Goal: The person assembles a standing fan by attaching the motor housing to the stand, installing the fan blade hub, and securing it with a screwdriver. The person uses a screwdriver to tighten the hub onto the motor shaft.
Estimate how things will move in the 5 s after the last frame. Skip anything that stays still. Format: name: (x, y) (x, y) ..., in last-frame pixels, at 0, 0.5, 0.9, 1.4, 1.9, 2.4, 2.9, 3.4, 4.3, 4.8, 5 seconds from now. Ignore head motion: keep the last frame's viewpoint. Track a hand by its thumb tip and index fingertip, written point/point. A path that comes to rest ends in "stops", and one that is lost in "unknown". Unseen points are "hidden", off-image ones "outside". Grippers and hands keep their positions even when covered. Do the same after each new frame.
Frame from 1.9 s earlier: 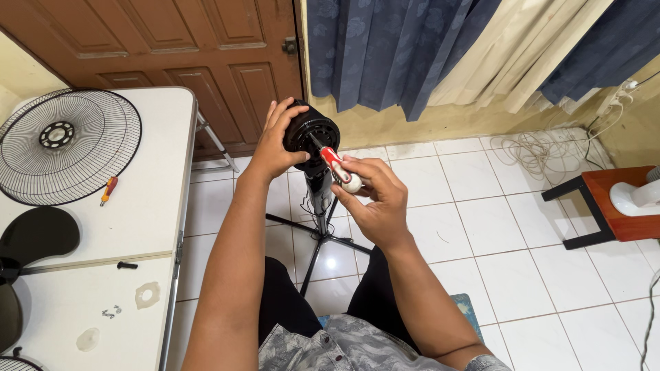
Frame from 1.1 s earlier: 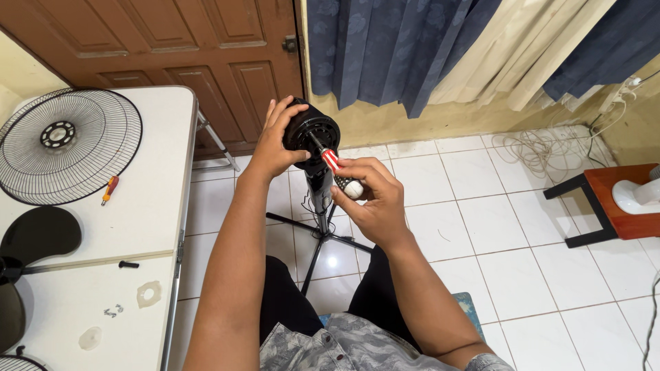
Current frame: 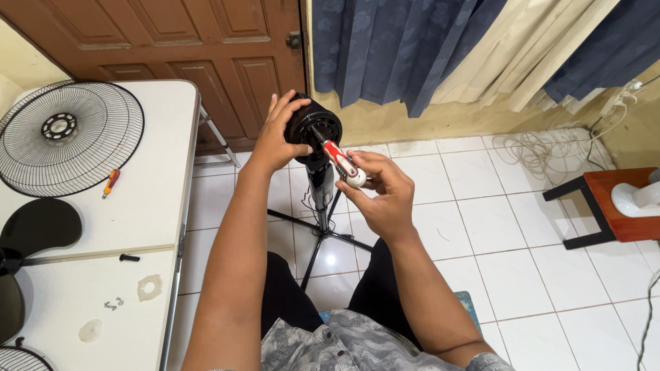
right hand: (339, 183)/(352, 159) (337, 181)/(346, 158) (344, 176)/(357, 148) (345, 172)/(360, 152) (338, 171)/(355, 159) (344, 169)/(359, 152) (336, 179)/(344, 160) (337, 182)/(345, 155) (334, 185)/(343, 164) (340, 181)/(344, 159) (341, 173)/(357, 163)

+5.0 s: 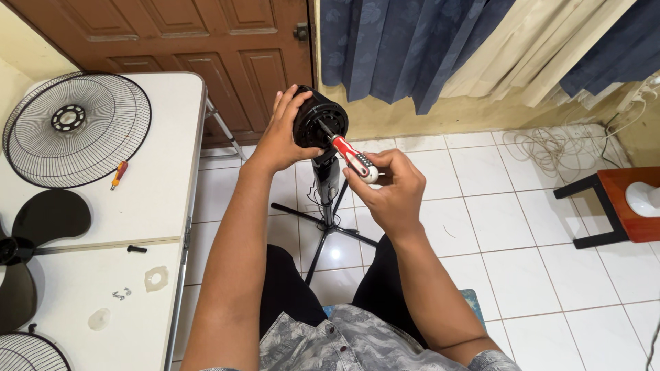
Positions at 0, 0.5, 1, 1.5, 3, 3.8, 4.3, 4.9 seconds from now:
right hand: (348, 168)/(365, 158) (349, 173)/(355, 151) (340, 182)/(345, 157) (344, 171)/(353, 156) (345, 168)/(354, 145) (350, 157)/(359, 144) stops

